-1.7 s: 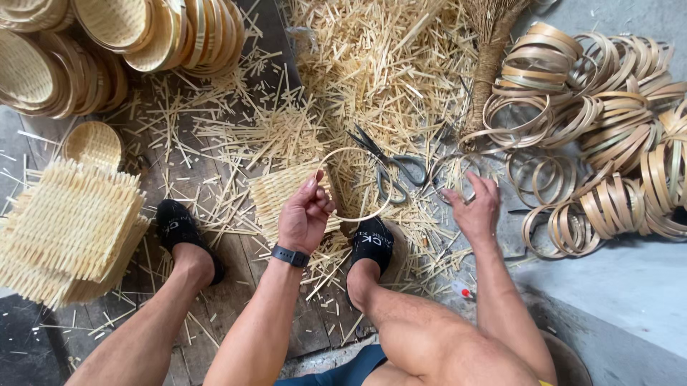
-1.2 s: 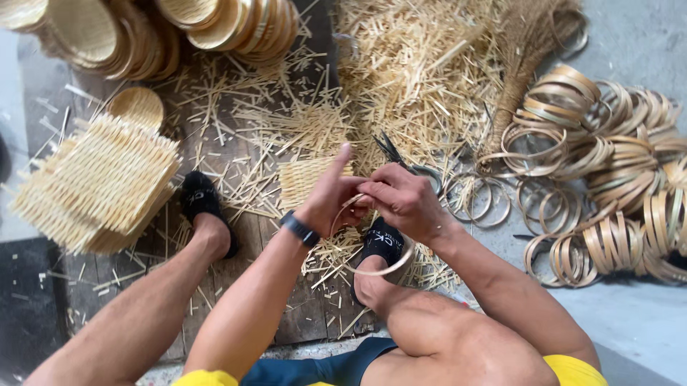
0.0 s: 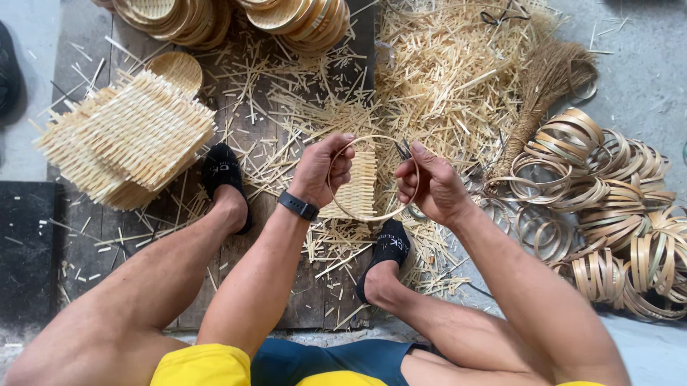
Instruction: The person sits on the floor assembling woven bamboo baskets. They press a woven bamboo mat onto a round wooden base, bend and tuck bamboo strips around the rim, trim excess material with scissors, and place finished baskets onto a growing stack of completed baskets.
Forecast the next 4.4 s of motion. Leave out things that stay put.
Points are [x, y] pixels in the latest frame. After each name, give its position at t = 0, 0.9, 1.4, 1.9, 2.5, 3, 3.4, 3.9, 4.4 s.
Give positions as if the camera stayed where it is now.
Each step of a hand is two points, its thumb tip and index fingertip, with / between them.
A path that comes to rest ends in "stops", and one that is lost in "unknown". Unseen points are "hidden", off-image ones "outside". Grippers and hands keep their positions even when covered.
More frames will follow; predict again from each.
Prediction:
thin bamboo ring: [372, 178] [343, 187] [338, 192] [337, 188] [340, 193] stops
left hand: [348, 136]/[348, 142] [321, 173]/[316, 169] [310, 183]/[309, 178] [312, 180]/[308, 173] [315, 186]/[311, 180] [321, 173]/[319, 169] [347, 165]/[345, 166] [346, 164]/[343, 163] [348, 162]/[340, 168]
right hand: [416, 145]/[404, 175] [373, 179]/[373, 178] [365, 187]/[367, 181] [363, 182]/[365, 179] [365, 187]/[367, 182] [370, 180]/[373, 191] [336, 221]/[334, 234] [333, 218]/[336, 225] [360, 175]/[363, 185]

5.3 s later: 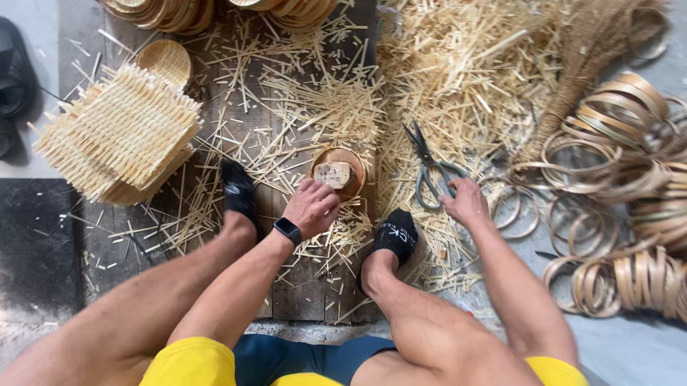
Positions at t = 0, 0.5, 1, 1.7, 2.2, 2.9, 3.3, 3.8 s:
round wooden mold with handle: [337, 174] [347, 171] [348, 175] [353, 179] [347, 176] stops
large scissors with gray-green handles: [429, 165] [430, 181] [396, 203] [397, 186] [402, 183] [393, 177] stops
left hand: [339, 204]/[336, 196] [360, 190]/[360, 162] [356, 195]/[344, 166] [345, 199]/[355, 171] [345, 193]/[344, 160] [349, 202]/[357, 173] [355, 198]/[338, 160] [350, 202]/[351, 162]
right hand: [438, 195]/[448, 182] [415, 207]/[424, 204] [383, 223]/[395, 231] [409, 199]/[425, 191] [418, 191]/[425, 187] [407, 193]/[419, 179] [410, 189]/[420, 180] [401, 194]/[417, 182]

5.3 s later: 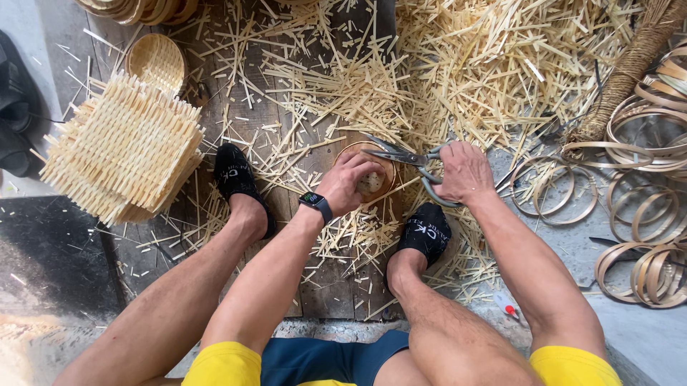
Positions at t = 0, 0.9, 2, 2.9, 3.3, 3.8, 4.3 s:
thin bamboo ring: [365, 172] [376, 187] [365, 174] [382, 155] [366, 173] outside outside
woven bamboo mat: hidden hidden hidden [382, 152] [366, 173] outside outside
round wooden mold with handle: [367, 175] [375, 192] [367, 173] [388, 173] [389, 184] [412, 185] [374, 170]
large scissors with gray-green handles: [419, 161] [461, 145] stops
left hand: [360, 196]/[380, 171] [365, 161]/[365, 158] [350, 186]/[342, 168] [371, 167]/[365, 151] [352, 144]/[360, 152] [269, 17]/[296, 24] [351, 162]/[337, 144]
right hand: [434, 173]/[450, 158] [397, 172]/[399, 170] [381, 187]/[399, 168] [394, 170]/[381, 171] [391, 187]/[384, 191] [428, 183]/[410, 183] [394, 173]/[391, 165]

